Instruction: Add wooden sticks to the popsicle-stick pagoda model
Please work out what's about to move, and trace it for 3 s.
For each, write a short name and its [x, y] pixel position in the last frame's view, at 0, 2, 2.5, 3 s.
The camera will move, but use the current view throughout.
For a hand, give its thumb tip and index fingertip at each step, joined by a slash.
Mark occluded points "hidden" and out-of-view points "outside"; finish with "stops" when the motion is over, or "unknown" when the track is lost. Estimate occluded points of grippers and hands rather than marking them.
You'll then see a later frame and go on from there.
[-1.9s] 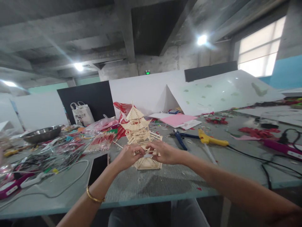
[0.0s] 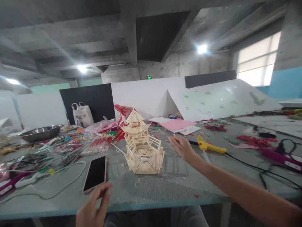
right hand: [168, 138]/[174, 146] [164, 140]/[164, 143] [163, 141]/[162, 145] [162, 141]/[161, 144]

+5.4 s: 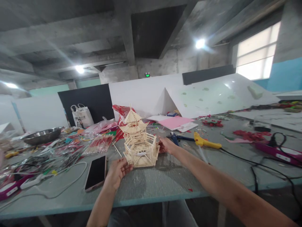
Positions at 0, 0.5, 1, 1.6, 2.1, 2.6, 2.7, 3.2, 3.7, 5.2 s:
small white stick: [142, 154] [142, 154] [142, 154] [142, 154] [142, 154] [135, 155] [135, 155] [140, 153] [140, 154] [139, 147]
left hand: [127, 160]/[128, 159] [124, 164]/[122, 162] [126, 165]/[125, 165] [126, 161]/[126, 159] [130, 160]/[132, 157] [132, 160]/[134, 157] [132, 160]/[134, 156] [137, 157]/[140, 155] [137, 154]/[139, 155] [136, 149]/[135, 151]

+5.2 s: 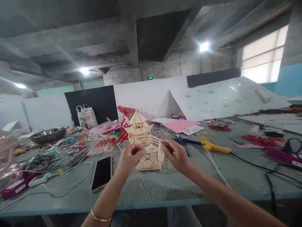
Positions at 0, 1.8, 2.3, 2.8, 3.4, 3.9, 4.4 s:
small white stick: [149, 149] [139, 174] [146, 172] [147, 175] [158, 171] [169, 162] [162, 166]
blue cutting pliers: [183, 141] [183, 141] [178, 135] [175, 129] [193, 108] [187, 143] [204, 145]
yellow hot glue gun: [212, 146] hidden [224, 143] stops
left hand: [145, 150]/[143, 153] [142, 177]/[140, 176] [150, 176]/[147, 176] [151, 179]/[149, 181] [163, 174]/[161, 172] [173, 164]/[172, 167] [165, 168]/[165, 169]

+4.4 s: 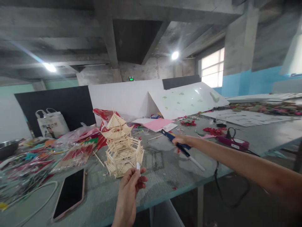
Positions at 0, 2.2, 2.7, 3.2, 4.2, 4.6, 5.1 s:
small white stick: [138, 168] [153, 185] [157, 179] [142, 160] [143, 157] [141, 160] [146, 162]
blue cutting pliers: [175, 141] [182, 161] [165, 153] [170, 165] [169, 169] [170, 157] [154, 148]
left hand: [141, 169]/[141, 170] [164, 191]/[160, 184] [166, 179]/[162, 178] [144, 163]/[143, 161] [143, 159]/[142, 159] [139, 162]/[139, 163] [148, 163]/[149, 166]
right hand: [173, 147]/[172, 146] [183, 186]/[168, 171] [157, 166]/[158, 155] [183, 185]/[170, 170] [180, 191]/[165, 182] [170, 169]/[164, 164] [150, 151]/[154, 148]

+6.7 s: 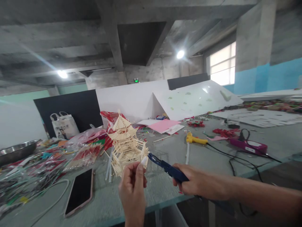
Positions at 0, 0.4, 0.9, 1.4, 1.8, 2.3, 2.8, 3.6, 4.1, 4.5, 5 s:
small white stick: [144, 161] [148, 158] [147, 154] [149, 142] [151, 128] [151, 122] [149, 121] [144, 121] [135, 123] [124, 142] [124, 148]
blue cutting pliers: [171, 170] [170, 170] [168, 164] [170, 155] [168, 140] [166, 134] [162, 130] [156, 131] [159, 132] [158, 136] [158, 141]
left hand: [141, 164]/[142, 166] [145, 163]/[145, 163] [146, 155]/[146, 157] [148, 143]/[148, 145] [151, 127]/[151, 130] [149, 121]/[149, 124] [148, 119]/[148, 122] [143, 120]/[142, 121] [133, 124]/[134, 125] [124, 142]/[124, 141] [123, 148]/[122, 147]
right hand: [184, 188]/[175, 184] [179, 186]/[175, 182] [177, 179]/[174, 176] [175, 168]/[172, 165] [169, 149]/[172, 150] [164, 140]/[165, 143] [158, 136]/[161, 138] [148, 133]/[153, 138] [153, 133]/[157, 135] unknown

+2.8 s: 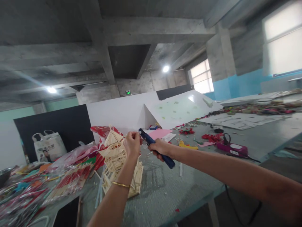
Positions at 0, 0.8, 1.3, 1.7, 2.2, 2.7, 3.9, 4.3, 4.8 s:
small white stick: [139, 134] [134, 134] [125, 138] [115, 159] [114, 166] [120, 175] [122, 179] stops
blue cutting pliers: [152, 143] [146, 143] [151, 144] [151, 148] [151, 153] stops
left hand: [138, 132]/[138, 135] [133, 133]/[133, 135] [124, 138]/[125, 139] [114, 160]/[115, 158] [113, 167]/[113, 165] [116, 175]/[117, 174] [120, 182]/[121, 175] stops
right hand: [149, 149]/[152, 151] [139, 147]/[145, 151] [145, 146]/[149, 147] unknown

